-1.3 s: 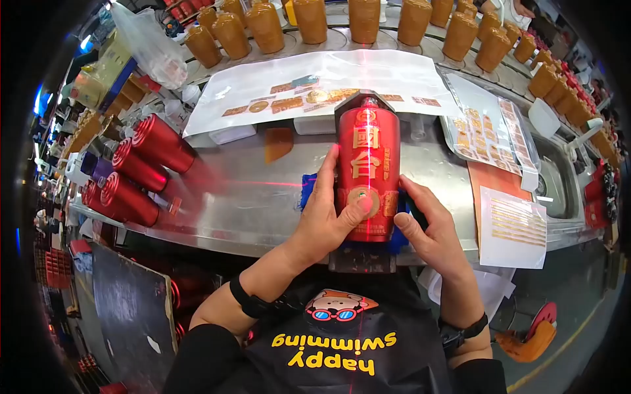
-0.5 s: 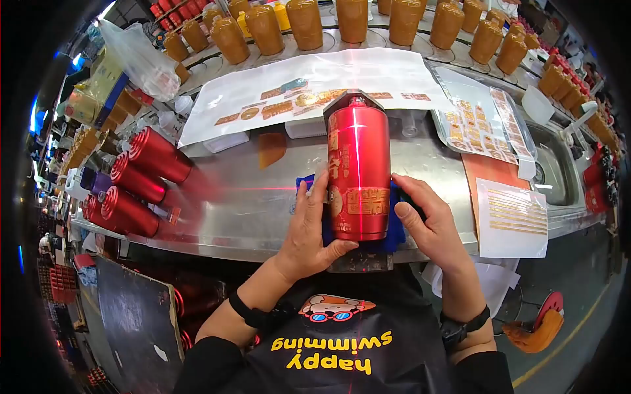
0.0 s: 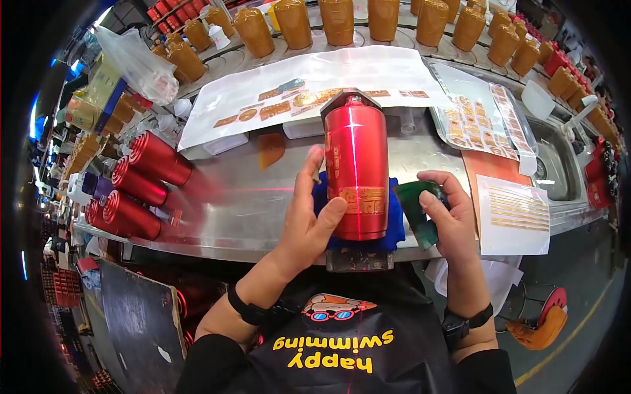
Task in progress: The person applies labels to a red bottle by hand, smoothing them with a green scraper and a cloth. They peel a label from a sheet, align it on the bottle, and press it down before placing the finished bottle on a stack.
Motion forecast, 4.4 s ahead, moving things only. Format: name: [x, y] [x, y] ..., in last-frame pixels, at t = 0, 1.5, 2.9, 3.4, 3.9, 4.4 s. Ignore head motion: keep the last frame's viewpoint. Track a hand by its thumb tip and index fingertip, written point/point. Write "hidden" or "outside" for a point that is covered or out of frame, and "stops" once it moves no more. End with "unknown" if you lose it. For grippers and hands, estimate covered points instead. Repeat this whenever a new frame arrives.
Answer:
red bottle with gold lettering: [357, 170] [357, 169] [344, 172] [354, 173] [354, 172] [349, 170]
green scraper: [419, 210] [394, 206] [416, 180] [386, 200] [389, 200] [414, 190]
left hand: [344, 202]/[320, 152] [355, 198]/[326, 144] [355, 239]/[330, 179] [362, 241]/[315, 171] [357, 240]/[319, 170] [361, 242]/[324, 165]
right hand: [423, 194]/[418, 177] [399, 190]/[396, 177] [407, 182]/[404, 168] [387, 218]/[384, 197] [385, 222]/[382, 198] [408, 176]/[407, 169]

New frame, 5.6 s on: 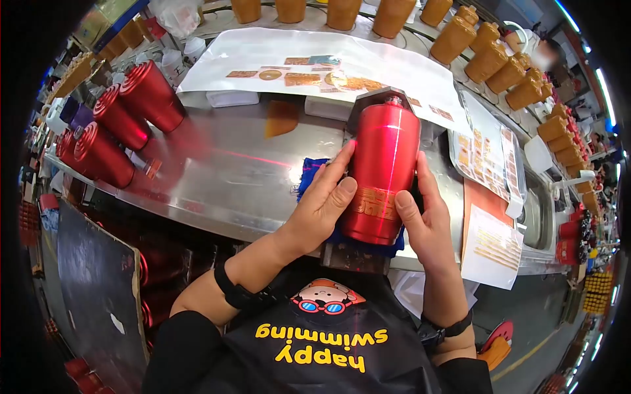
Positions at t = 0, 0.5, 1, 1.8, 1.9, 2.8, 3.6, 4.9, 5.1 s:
red bottle with gold lettering: [383, 171] [386, 173] [387, 174] [388, 173] [387, 174] [382, 172] [388, 173] [399, 175] [398, 175]
green scraper: hidden hidden [418, 193] [375, 245] [409, 228] [386, 223] [430, 219] [432, 184] [426, 184]
left hand: [354, 182]/[351, 146] [371, 194]/[351, 146] [370, 189]/[358, 147] [368, 252]/[355, 157] [368, 250]/[356, 157] [376, 244]/[352, 156] [371, 247]/[354, 166] [382, 254]/[393, 180] [380, 253]/[389, 180]
right hand: [392, 195]/[418, 154] [393, 197]/[420, 156] [421, 193]/[425, 159] [392, 256]/[382, 245] [403, 238]/[400, 221] [392, 204]/[403, 196] [436, 207]/[435, 207] [437, 172]/[441, 164] [430, 168]/[433, 160]

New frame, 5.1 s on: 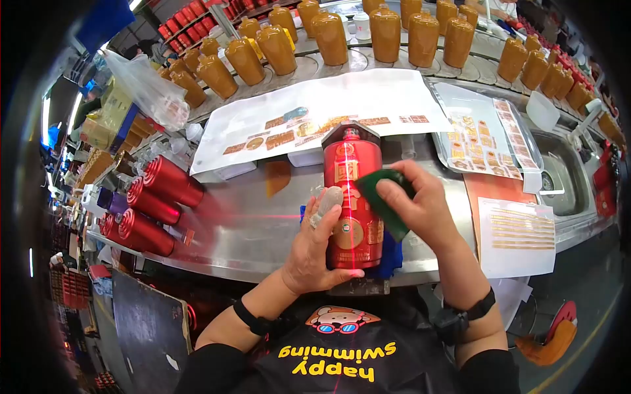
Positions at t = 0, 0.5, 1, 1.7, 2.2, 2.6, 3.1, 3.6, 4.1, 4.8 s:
green scraper: [385, 200] [414, 200] [384, 235] [358, 306] [412, 254] hidden hidden hidden hidden hidden
thin gold label strip: hidden hidden hidden hidden hidden hidden [495, 249] [463, 254] [439, 246] [447, 241]
left hand: [363, 274]/[339, 210] [356, 255]/[365, 209] [353, 256]/[339, 186] [353, 262]/[327, 205] [348, 260]/[330, 227] [347, 262]/[321, 218] [345, 260]/[318, 218] [346, 260]/[343, 232] [357, 260]/[345, 219] [354, 271]/[316, 220]
right hand: [381, 184]/[387, 175] [414, 183]/[415, 180] [386, 221]/[390, 213] [367, 308]/[350, 300] [417, 248]/[422, 240] [520, 265]/[515, 251] [498, 258]/[502, 248] [470, 259]/[476, 261] [448, 259]/[453, 260] [452, 256]/[456, 256]

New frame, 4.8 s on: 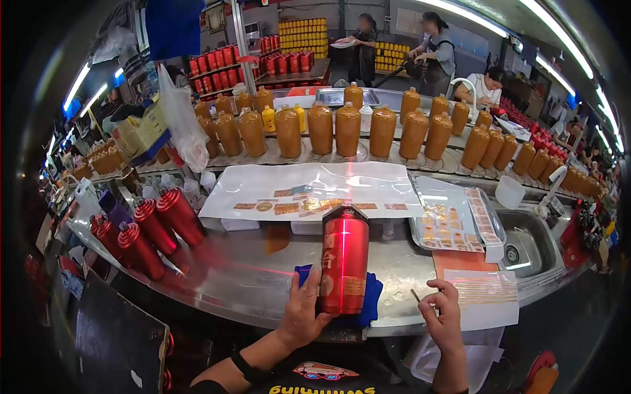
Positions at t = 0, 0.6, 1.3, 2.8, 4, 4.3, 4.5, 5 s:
red bottle with gold lettering: [344, 264] [346, 262] [344, 264] [335, 264] [341, 263] [334, 265] stops
green scraper: hidden hidden hidden hidden [409, 290] [397, 290] [389, 290] [370, 289]
thin gold label strip: [415, 295] [417, 294] [399, 294] [367, 313] [380, 308] [343, 312] [339, 315] [337, 309]
left hand: [339, 315]/[316, 271] [355, 321]/[372, 294] [333, 314]/[318, 270] [346, 329]/[351, 305] [336, 313]/[330, 272] [340, 325]/[340, 281] [335, 318]/[333, 310] [323, 306]/[314, 303]
right hand: [419, 307]/[422, 306] [419, 305]/[424, 304] [402, 305]/[407, 304] [371, 319]/[378, 314] [386, 317]/[391, 312] [356, 320]/[357, 314] [344, 319]/[348, 310] [348, 312]/[357, 309]

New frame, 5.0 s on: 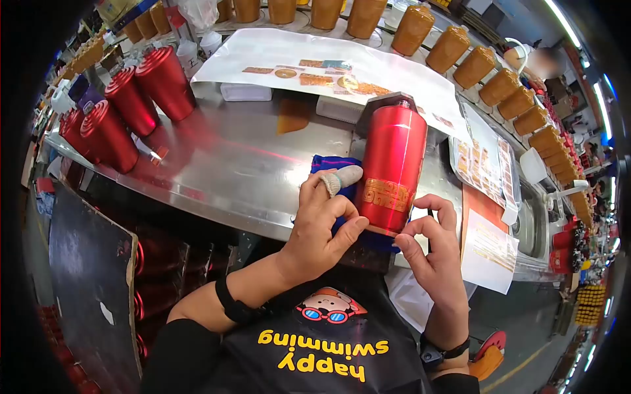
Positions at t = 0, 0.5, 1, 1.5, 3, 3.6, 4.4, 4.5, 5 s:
green scraper: [431, 216] [433, 218] [439, 240] stops
thin gold label strip: [382, 231] [381, 228] [388, 231] [390, 232] [405, 237] [412, 238] [410, 236] stops
left hand: [364, 224]/[350, 217] [360, 218]/[347, 204] [367, 220]/[350, 199] [370, 222]/[349, 196] [378, 250]/[389, 249] [382, 252]/[396, 254] [377, 249]/[394, 254] [372, 246]/[387, 250] [370, 248]/[387, 250]
right hand: [397, 240]/[406, 237] [402, 236]/[411, 237] [410, 240]/[418, 240] [414, 239]/[422, 241] [422, 247]/[426, 244] stops

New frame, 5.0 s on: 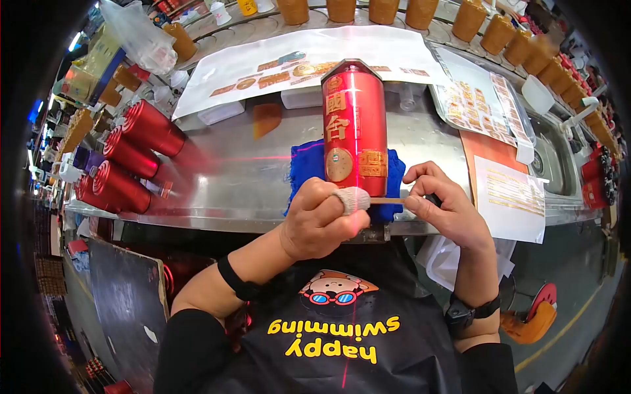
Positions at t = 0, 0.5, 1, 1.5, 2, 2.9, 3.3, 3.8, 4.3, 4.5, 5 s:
green scraper: [432, 199] [431, 198] [431, 200] [428, 199] [426, 199] [420, 199] [420, 200] [418, 200] [420, 201] [427, 202] [407, 219]
thin gold label strip: [385, 201] [389, 200] [391, 201] [389, 200] [382, 201] [380, 200] [381, 200] [378, 200] [379, 200] [375, 200] [372, 200]
left hand: [352, 222]/[363, 220] [363, 223]/[374, 220] [358, 222]/[373, 221] [356, 223]/[371, 222] [353, 222]/[366, 218] [356, 223]/[366, 222] [359, 222]/[370, 219] [355, 223]/[365, 220] [356, 223]/[365, 222] [350, 217]/[357, 217] [362, 193]/[353, 173]
right hand: [407, 204]/[416, 206] [405, 201]/[414, 203] [405, 203]/[415, 206] [401, 203]/[411, 205] [398, 202]/[408, 206] [391, 205]/[400, 206] [391, 205]/[399, 206] [389, 206]/[397, 208] [393, 206]/[399, 205] [405, 203]/[401, 196] [408, 207]/[394, 186]

